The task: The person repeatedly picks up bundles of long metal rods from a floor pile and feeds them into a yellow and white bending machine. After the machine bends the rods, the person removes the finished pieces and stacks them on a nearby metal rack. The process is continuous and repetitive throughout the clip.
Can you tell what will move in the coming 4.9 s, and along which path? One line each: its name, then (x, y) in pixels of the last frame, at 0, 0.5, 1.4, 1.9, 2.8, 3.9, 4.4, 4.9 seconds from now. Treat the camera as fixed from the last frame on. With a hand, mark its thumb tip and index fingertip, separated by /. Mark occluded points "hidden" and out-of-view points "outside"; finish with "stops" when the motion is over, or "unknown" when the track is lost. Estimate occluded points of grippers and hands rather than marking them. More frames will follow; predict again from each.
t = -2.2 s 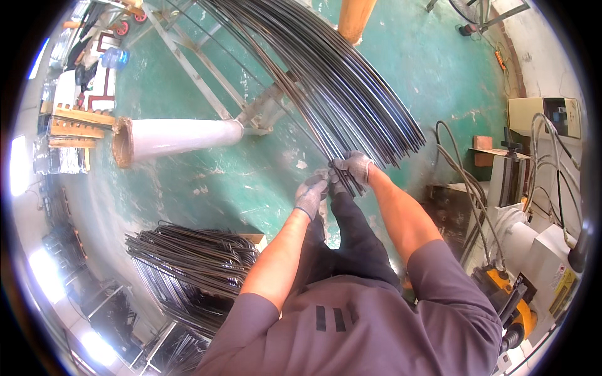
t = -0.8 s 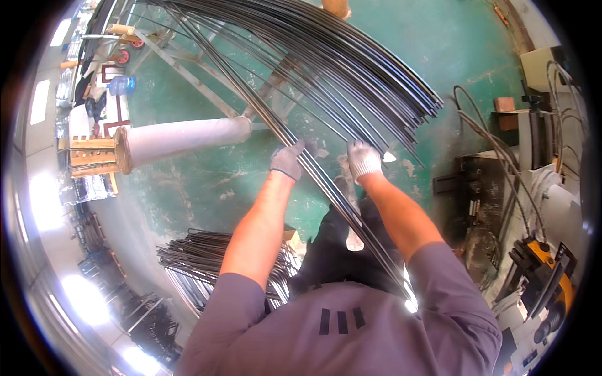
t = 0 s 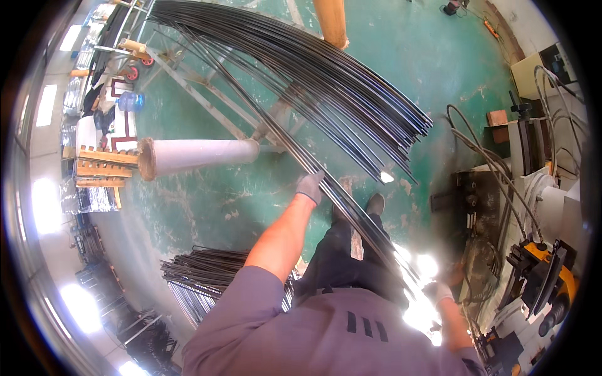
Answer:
bundle of long metal rods: (312, 167) (338, 194) (371, 250) (474, 260) (513, 273) (503, 227) (493, 204) (496, 180)
left hand: (322, 171)/(322, 169) (329, 168)/(334, 169) (316, 106)/(321, 100) (565, 131)/(564, 133) (559, 123)/(559, 132) (547, 118)/(548, 123) (556, 187)/(553, 195) (499, 17)/(505, 25)
right hand: (428, 292)/(425, 290) (386, 256)/(392, 248) (440, 338)/(441, 337) (467, 343)/(471, 336) (500, 340)/(499, 337) (495, 353)/(496, 348) (496, 342)/(497, 334) (459, 350)/(465, 350)

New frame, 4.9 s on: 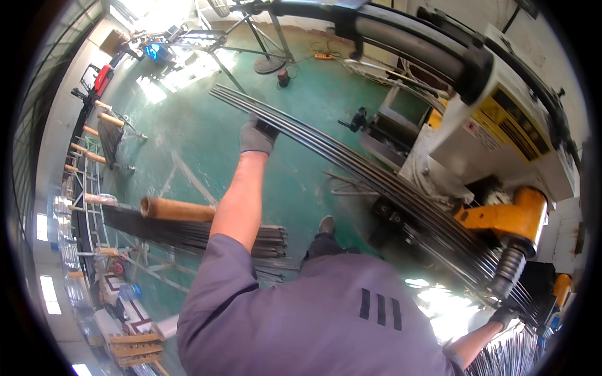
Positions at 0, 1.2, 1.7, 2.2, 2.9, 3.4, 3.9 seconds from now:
bundle of long metal rods: (395, 188) (437, 196) (512, 276) (512, 276) (512, 276) (512, 273) (521, 294)
left hand: (251, 113)/(262, 107) (217, 108)/(223, 104) (325, 219)/(326, 214) (375, 255)/(378, 252) (344, 184)/(356, 185) (339, 170)/(340, 163) (291, 60)/(296, 44)
right hand: (496, 314)/(506, 307) (432, 310)/(425, 309) (449, 304)/(446, 304) (416, 329)/(416, 330) (511, 300)/(506, 293) (535, 280)/(533, 278) (535, 282)/(535, 277)

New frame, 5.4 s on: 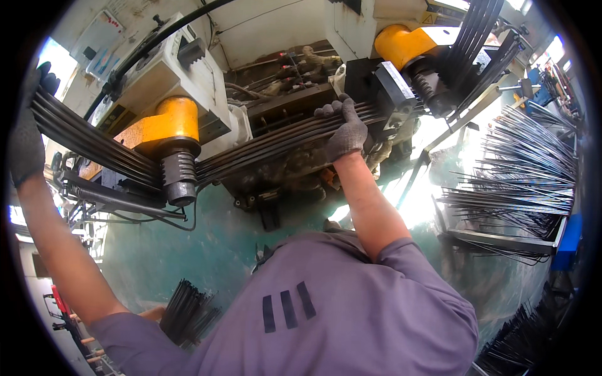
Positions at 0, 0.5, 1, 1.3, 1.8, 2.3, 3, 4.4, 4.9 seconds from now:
bundle of long metal rods: (287, 138) (286, 136) (284, 142) (264, 152) (267, 148) (265, 149) (253, 364) outside (341, 374)
right hand: (348, 99)/(342, 96) (350, 99)/(343, 96) (345, 103)/(341, 101) (351, 110)/(346, 109) (344, 114)/(342, 112) (338, 116)/(339, 113) (395, 164)/(389, 179) outside (240, 341)/(233, 339)

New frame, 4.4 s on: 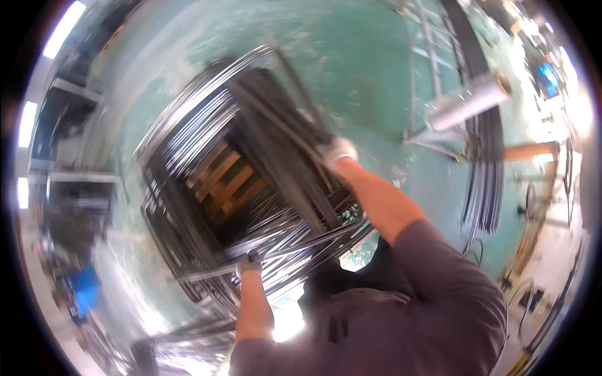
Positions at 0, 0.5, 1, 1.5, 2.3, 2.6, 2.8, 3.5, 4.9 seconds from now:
bundle of long metal rods: (318, 150) (278, 174) (378, 140) (378, 140) hidden hidden hidden hidden hidden
bundle of long metal rods: hidden hidden (454, 138) (462, 140) (469, 139) (465, 135) (461, 141) (427, 234) (422, 350)
left hand: (243, 252)/(247, 250) (257, 281)/(251, 279) (385, 185)/(378, 179) (422, 180)/(414, 176) (471, 147)/(469, 157) (463, 144)/(461, 149) (458, 156)/(456, 159) (442, 212)/(440, 215) (498, 267)/(501, 273)
right hand: (323, 147)/(331, 145) (427, 181)/(434, 177) (450, 195)/(450, 198) (459, 189)/(455, 192) (440, 274)/(440, 279) (432, 273)/(431, 280) (420, 285)/(419, 291) (354, 358)/(353, 357) outside

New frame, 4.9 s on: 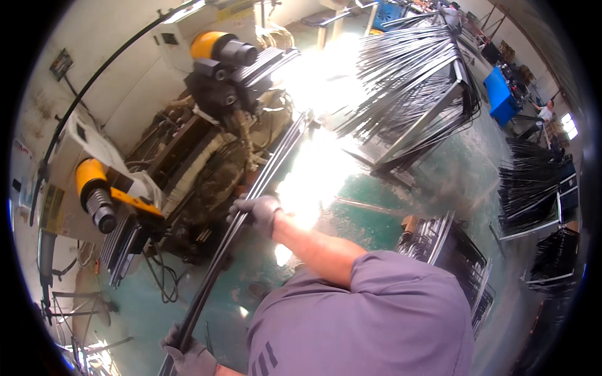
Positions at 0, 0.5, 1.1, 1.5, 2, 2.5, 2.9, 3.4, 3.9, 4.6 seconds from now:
bundle of long metal rods: (224, 249) (165, 243) (156, 202) (157, 177) (161, 188) (157, 194) (135, 231) (135, 247) (175, 235) (128, 277)
left hand: (174, 345)/(167, 342) (108, 332)/(107, 327) (98, 306)/(98, 297) (93, 294)/(93, 285) (107, 281)/(108, 273) (106, 292)/(107, 284) (106, 280)/(107, 274) (106, 310)/(107, 298) (112, 352)/(113, 344) (98, 352)/(97, 352)
right hand: (239, 201)/(240, 199) (228, 142)/(228, 147) (209, 127)/(211, 126) (220, 102)/(221, 105) (170, 154)/(175, 157) (224, 101)/(222, 107) (200, 125)/(200, 128) (245, 88)/(241, 95) (275, 153)/(276, 146) (290, 219)/(294, 212)

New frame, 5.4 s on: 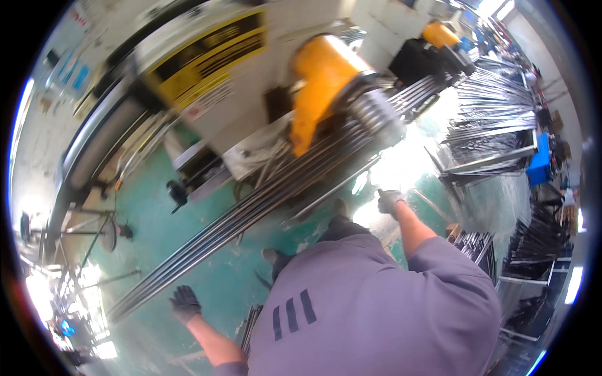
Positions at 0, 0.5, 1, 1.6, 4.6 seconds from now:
bundle of long metal rods: (310, 164) (310, 164) (310, 164) (310, 164) (295, 114)
left hand: (179, 293)/(175, 287) (279, 238)/(279, 235) (284, 240)/(278, 239) (301, 220)/(302, 218) unknown
right hand: (377, 190)/(377, 195) (388, 189)/(389, 189) (398, 183)/(400, 190) (399, 158)/(399, 163) (403, 65)/(398, 63)

